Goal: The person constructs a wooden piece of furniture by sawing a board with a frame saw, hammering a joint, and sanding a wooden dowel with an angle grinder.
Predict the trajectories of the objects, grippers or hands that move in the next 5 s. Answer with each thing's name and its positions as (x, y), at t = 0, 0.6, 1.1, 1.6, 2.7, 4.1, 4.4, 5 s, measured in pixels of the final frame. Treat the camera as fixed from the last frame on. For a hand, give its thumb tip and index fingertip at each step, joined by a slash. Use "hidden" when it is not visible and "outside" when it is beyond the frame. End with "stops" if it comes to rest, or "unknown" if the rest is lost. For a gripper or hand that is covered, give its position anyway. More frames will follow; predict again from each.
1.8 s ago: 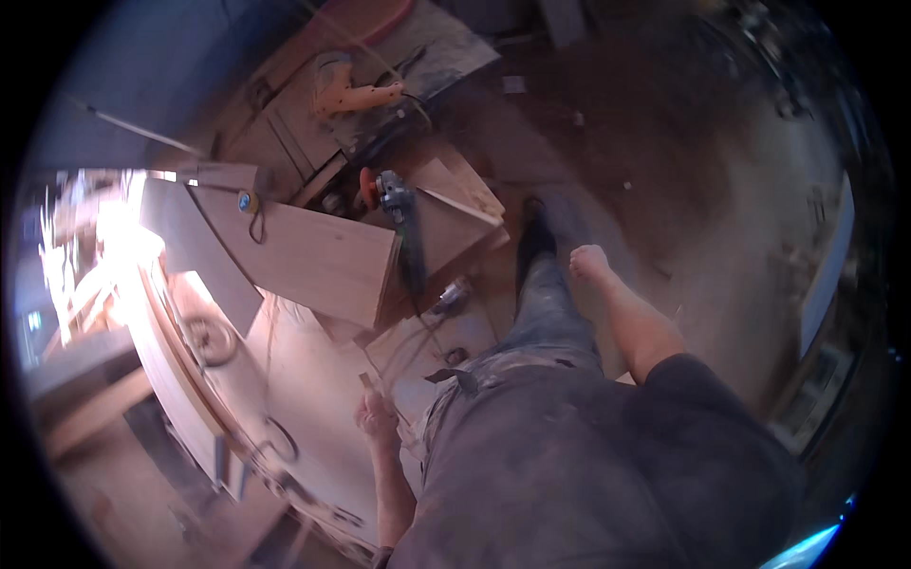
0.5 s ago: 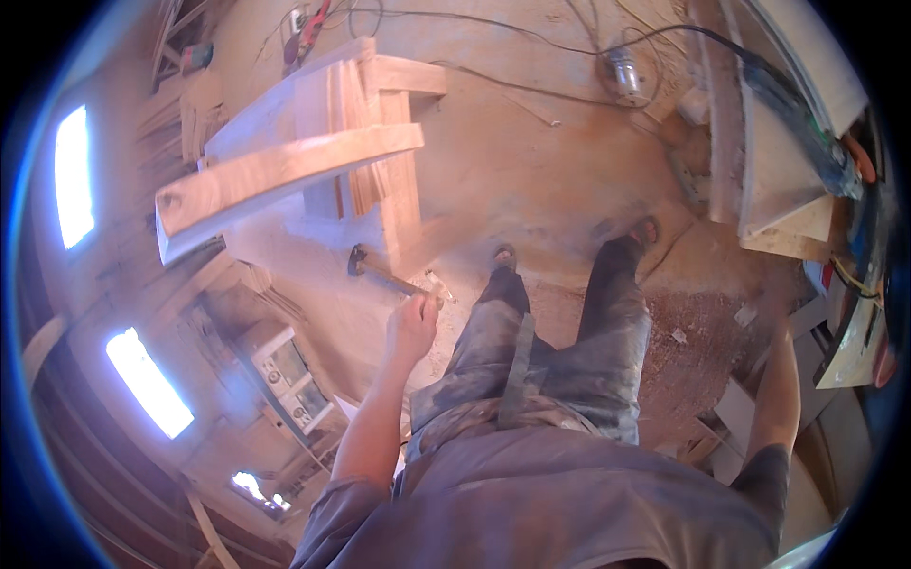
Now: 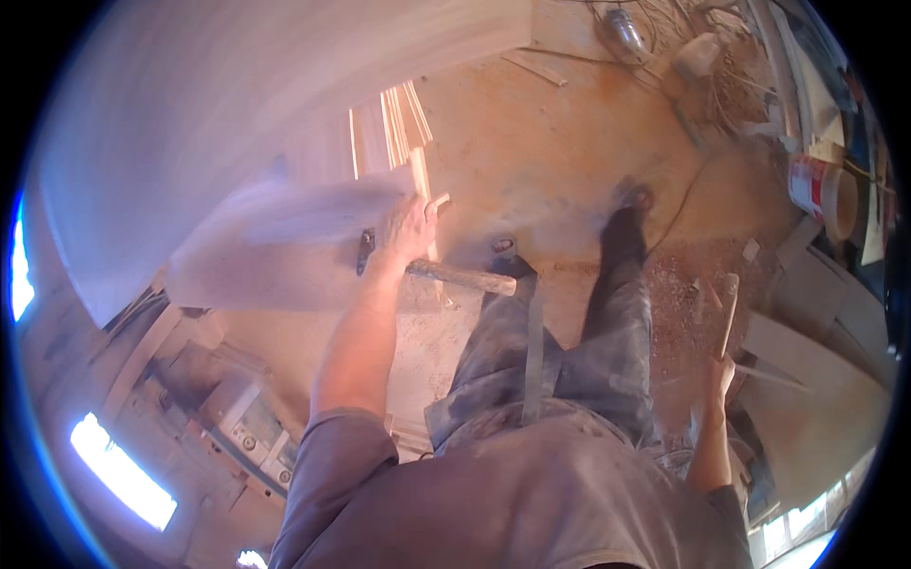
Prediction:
thin wooden strip: (436, 203) (442, 204) (445, 214) (448, 225) (445, 225) (437, 221) (443, 224) (446, 213)
wooden frame saw: (726, 320) (602, 275) (511, 258) (484, 252) (478, 208) (476, 220) (480, 203) (472, 231)
left hand: (432, 204)/(424, 208) (431, 207)/(431, 203) (438, 212)/(431, 212) (437, 222)/(432, 222) (441, 222)/(434, 222) (435, 221)/(431, 220) (438, 216)/(435, 216) (438, 212)/(437, 209)
right hand: (710, 350)/(713, 353) (561, 360)/(556, 377) (465, 364)/(468, 382) (434, 370)/(435, 383) (438, 288)/(442, 307) (431, 298)/(431, 318) (442, 262)/(436, 284) (435, 300)/(435, 319)

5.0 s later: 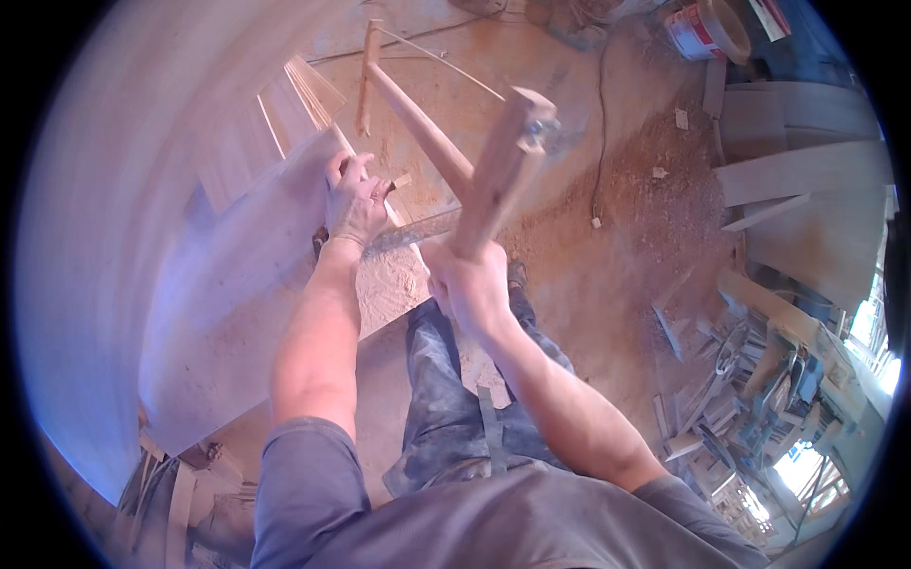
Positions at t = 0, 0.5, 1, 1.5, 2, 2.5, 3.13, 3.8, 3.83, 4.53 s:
thin wooden strip: (394, 185) (394, 187) (507, 133) (571, 2) outside outside hidden hidden hidden hidden
wooden frame saw: (431, 138) (479, 139) (683, 108) (650, 42) (643, 49) hidden hidden hidden hidden hidden
left hand: (386, 187)/(383, 186) (384, 183)/(379, 180) (503, 138)/(486, 153) outside/(577, 17) outside outside unknown
right hand: (426, 243)/(439, 267) (486, 259)/(503, 281) (697, 238)/(708, 257) (681, 97)/(677, 108) (672, 56)/(670, 61) (668, 48)/(666, 47) unknown

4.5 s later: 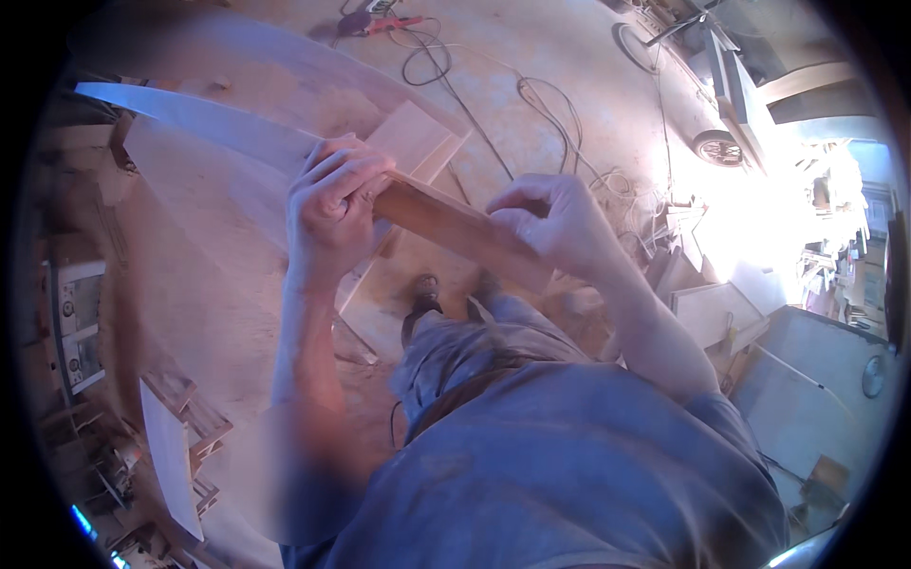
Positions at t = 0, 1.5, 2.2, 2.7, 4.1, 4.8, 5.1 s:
thin wooden strip: (387, 176) (421, 241) (554, 344) (510, 327) (649, 391) (441, 208) (435, 207)
angle grinder with orange disc: (660, 358) (660, 358) (660, 358) (660, 358) (662, 390) (634, 407) (615, 372)
left hand: (380, 174)/(388, 160) (415, 291)/(421, 285) (510, 355)/(507, 348) (481, 344)/(462, 353) (632, 380)/(630, 376) (404, 219)/(385, 247) (400, 213)/(392, 249)
right hand: (499, 223)/(494, 212) (455, 323)/(448, 305) (576, 328)/(572, 321) (591, 341)/(585, 338) (600, 394)/(608, 379) (597, 423)/(626, 369) (579, 396)/(584, 355)

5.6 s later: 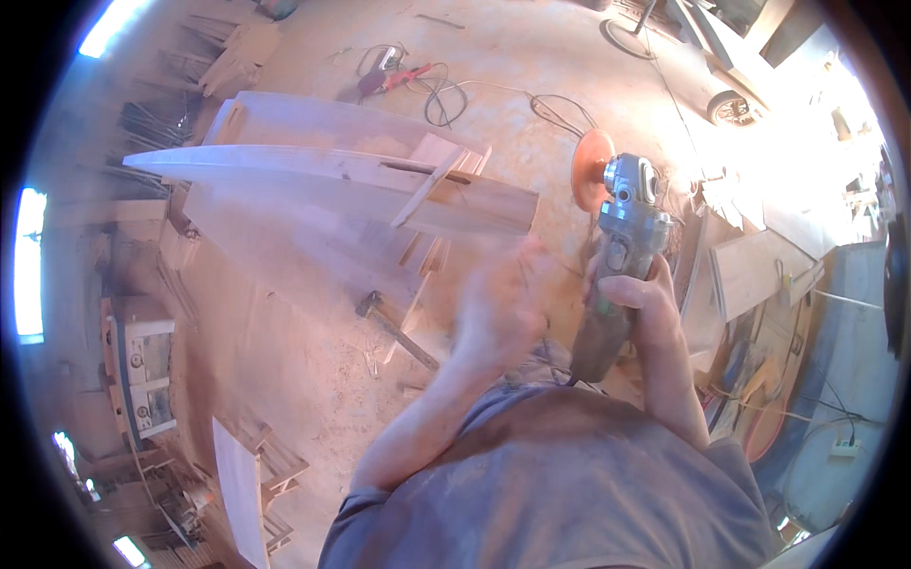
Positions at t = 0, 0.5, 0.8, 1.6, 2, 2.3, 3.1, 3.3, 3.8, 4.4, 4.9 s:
thin wooden strip: (427, 186) (427, 186) (427, 186) (434, 199) (422, 215) (424, 217) (424, 218) (426, 213) (433, 201) (423, 235) (427, 218)
angle grinder with orange disc: (623, 253) (630, 259) (612, 250) (575, 206) (522, 204) (526, 210) (529, 205) (533, 201) (562, 182) (504, 226) (533, 206)
left hand: (512, 253)/(514, 244) (620, 257)/(629, 263) (596, 249)/(610, 267) (422, 229)/(428, 253) (421, 240)/(426, 250) (425, 241)/(429, 248) (425, 240)/(425, 256) (425, 240)/(427, 254) (427, 241)/(432, 250) (424, 248)/(431, 247) (426, 253)/(426, 259)
right hand: (607, 288)/(598, 256) (615, 303)/(610, 260) (596, 298)/(600, 251) (555, 262)/(568, 195) (514, 266)/(529, 197) (516, 270)/(524, 200) (518, 269)/(523, 200) (520, 265)/(525, 197) (541, 240)/(552, 182) (492, 289)/(501, 210) (521, 266)/(526, 198)

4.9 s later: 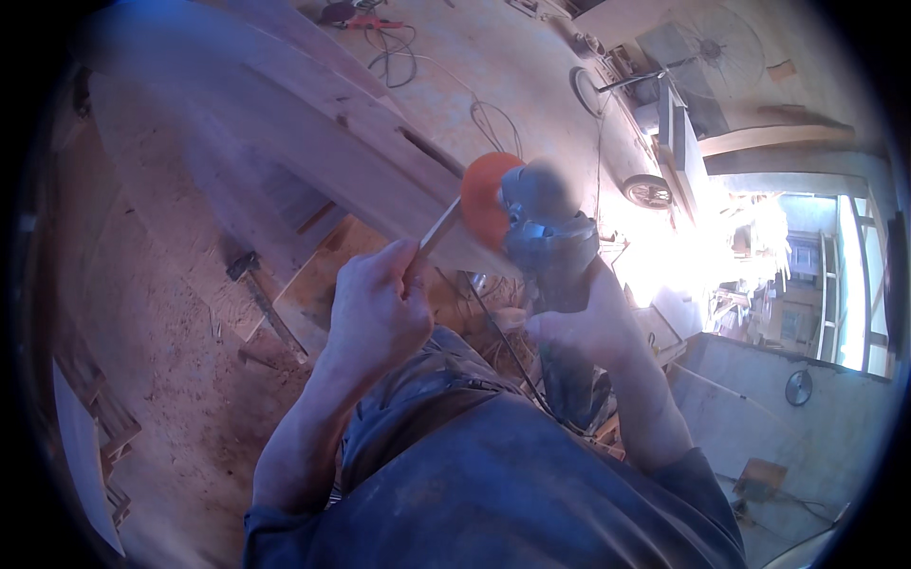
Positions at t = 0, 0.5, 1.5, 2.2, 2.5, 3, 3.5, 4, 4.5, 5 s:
thin wooden strip: (438, 230) (440, 228) (433, 234) (453, 219) (424, 243) (463, 219) (435, 179) (443, 137) (441, 170) (442, 198)
angle grinder with orange disc: (549, 263) (554, 265) (545, 269) (588, 247) (531, 272) (616, 263) (613, 272) (627, 285) (624, 286) (564, 250)
left hand: (415, 269)/(412, 276) (415, 262)/(416, 274) (411, 262)/(420, 267) (411, 262)/(413, 277) (407, 262)/(412, 271) (430, 272)/(431, 263) (445, 227)/(449, 253) (414, 162)/(441, 159) (418, 209)/(409, 234) (411, 218)/(415, 228)
right hand: (531, 324)/(541, 249) (538, 325)/(545, 251) (533, 328)/(543, 256) (562, 290)/(571, 235) (521, 338)/(529, 253) (601, 291)/(606, 254) (603, 302)/(602, 265) (618, 314)/(612, 276) (610, 314)/(611, 272) (551, 303)/(557, 237)

